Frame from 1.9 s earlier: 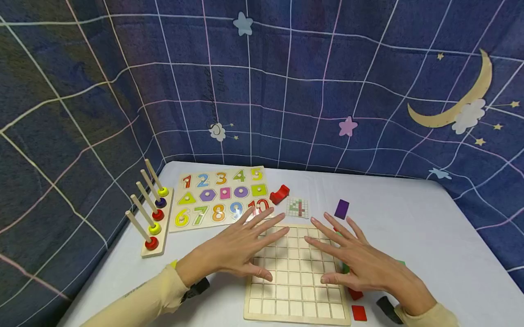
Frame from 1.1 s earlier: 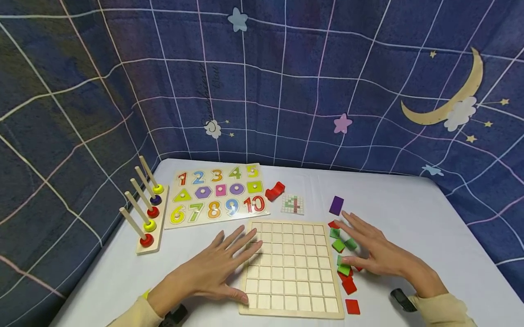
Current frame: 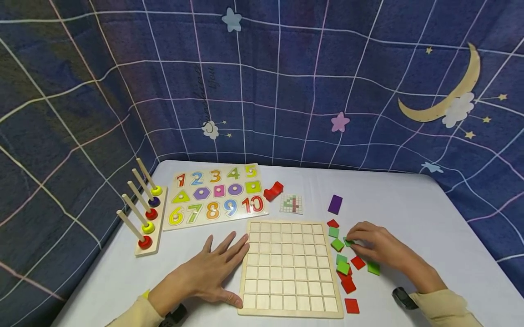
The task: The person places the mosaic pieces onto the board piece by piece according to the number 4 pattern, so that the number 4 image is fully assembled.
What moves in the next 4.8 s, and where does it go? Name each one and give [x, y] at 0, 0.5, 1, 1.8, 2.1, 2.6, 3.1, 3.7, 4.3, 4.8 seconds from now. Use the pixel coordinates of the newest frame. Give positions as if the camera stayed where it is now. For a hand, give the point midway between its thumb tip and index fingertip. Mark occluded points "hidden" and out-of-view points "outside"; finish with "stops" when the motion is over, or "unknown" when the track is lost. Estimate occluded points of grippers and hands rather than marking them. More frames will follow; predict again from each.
green square mosaic tile: [349, 243] [346, 237] [319, 233] [297, 227] stops
green square mosaic tile: [333, 233] [333, 233] [333, 233] [333, 233] [333, 233] [333, 233] [333, 233] [334, 233] [321, 235] [291, 238]
right hand: [342, 244] [339, 240] [313, 235] [291, 230] [291, 230] [297, 231] [317, 237] [325, 238] [315, 237] [288, 241]

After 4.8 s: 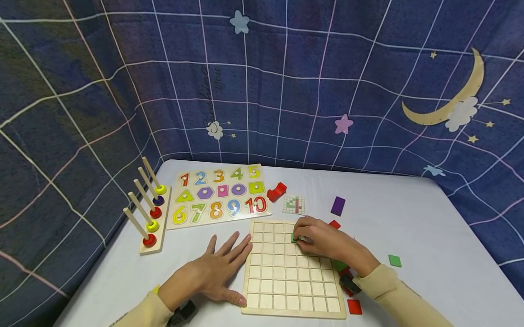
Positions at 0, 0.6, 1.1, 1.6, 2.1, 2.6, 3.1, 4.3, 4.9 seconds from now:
lime green square mosaic tile: [339, 265] [339, 265] [339, 265] [339, 265] [339, 265] [339, 265] [341, 264] [305, 250] [282, 248]
right hand: [291, 241] [285, 240] [285, 240] [284, 241] [305, 240] [328, 243] [335, 266] [301, 254] [278, 252]

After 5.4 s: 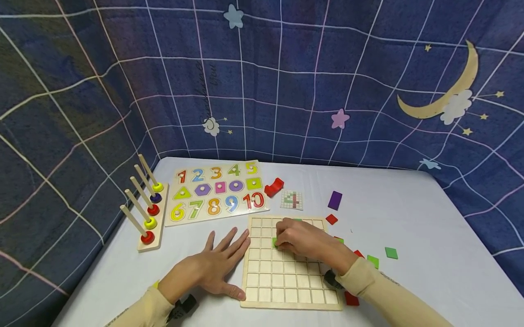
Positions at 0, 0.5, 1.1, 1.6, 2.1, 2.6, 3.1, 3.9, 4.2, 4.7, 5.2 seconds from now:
lime green square mosaic tile: [340, 240] [340, 240] hidden hidden [339, 244] [338, 243] [329, 243] [291, 248] [280, 250] [269, 250] [268, 251]
right hand: [274, 248] [272, 247] [276, 246] [300, 244] [328, 246] [333, 247] [324, 244] [288, 247] [278, 250] [262, 254] [262, 254]

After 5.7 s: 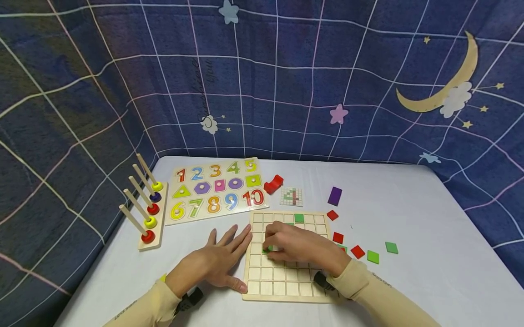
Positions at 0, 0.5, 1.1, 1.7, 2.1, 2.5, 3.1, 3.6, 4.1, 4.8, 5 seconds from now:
pale green square mosaic tile: [343, 249] hidden hidden hidden [347, 251] [348, 248] [349, 246] [346, 247] [344, 248] [301, 252] [288, 253]
red square mosaic tile: [341, 253] [341, 253] [341, 253] [341, 253] [340, 251] [342, 249] [354, 244] hidden hidden [354, 237] [354, 237]
right hand: [263, 254] [276, 249] [302, 247] [336, 248] [333, 254] [334, 247] [344, 242] [339, 248] [338, 251] [299, 252] [285, 253]

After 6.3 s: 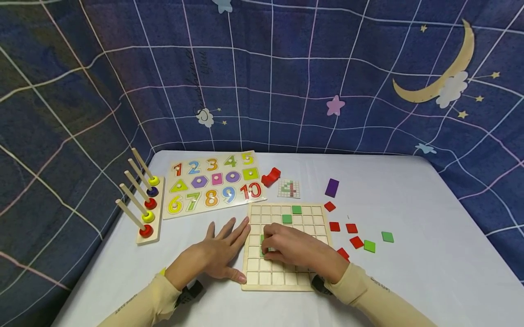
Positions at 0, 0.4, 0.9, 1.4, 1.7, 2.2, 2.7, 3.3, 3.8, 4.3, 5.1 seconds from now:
lime green square mosaic tile: [369, 246] [369, 246] [369, 246] [369, 246] [369, 246] [370, 248] [366, 246] [324, 253] [288, 252] [278, 252] [277, 252]
right hand: [261, 256] [267, 260] [301, 252] [328, 252] [353, 249] [362, 255] [357, 252] [320, 256] [284, 254] [272, 256] [276, 258]

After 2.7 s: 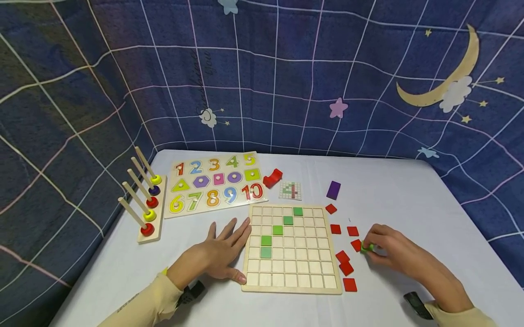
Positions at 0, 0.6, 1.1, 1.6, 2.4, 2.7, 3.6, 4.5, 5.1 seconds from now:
lime green square mosaic tile: [368, 249] [325, 255] [289, 254] [278, 253] stops
right hand: [358, 255] [321, 258] [284, 256] [273, 257] [277, 259] [290, 252] [358, 247] [381, 245] [370, 242]

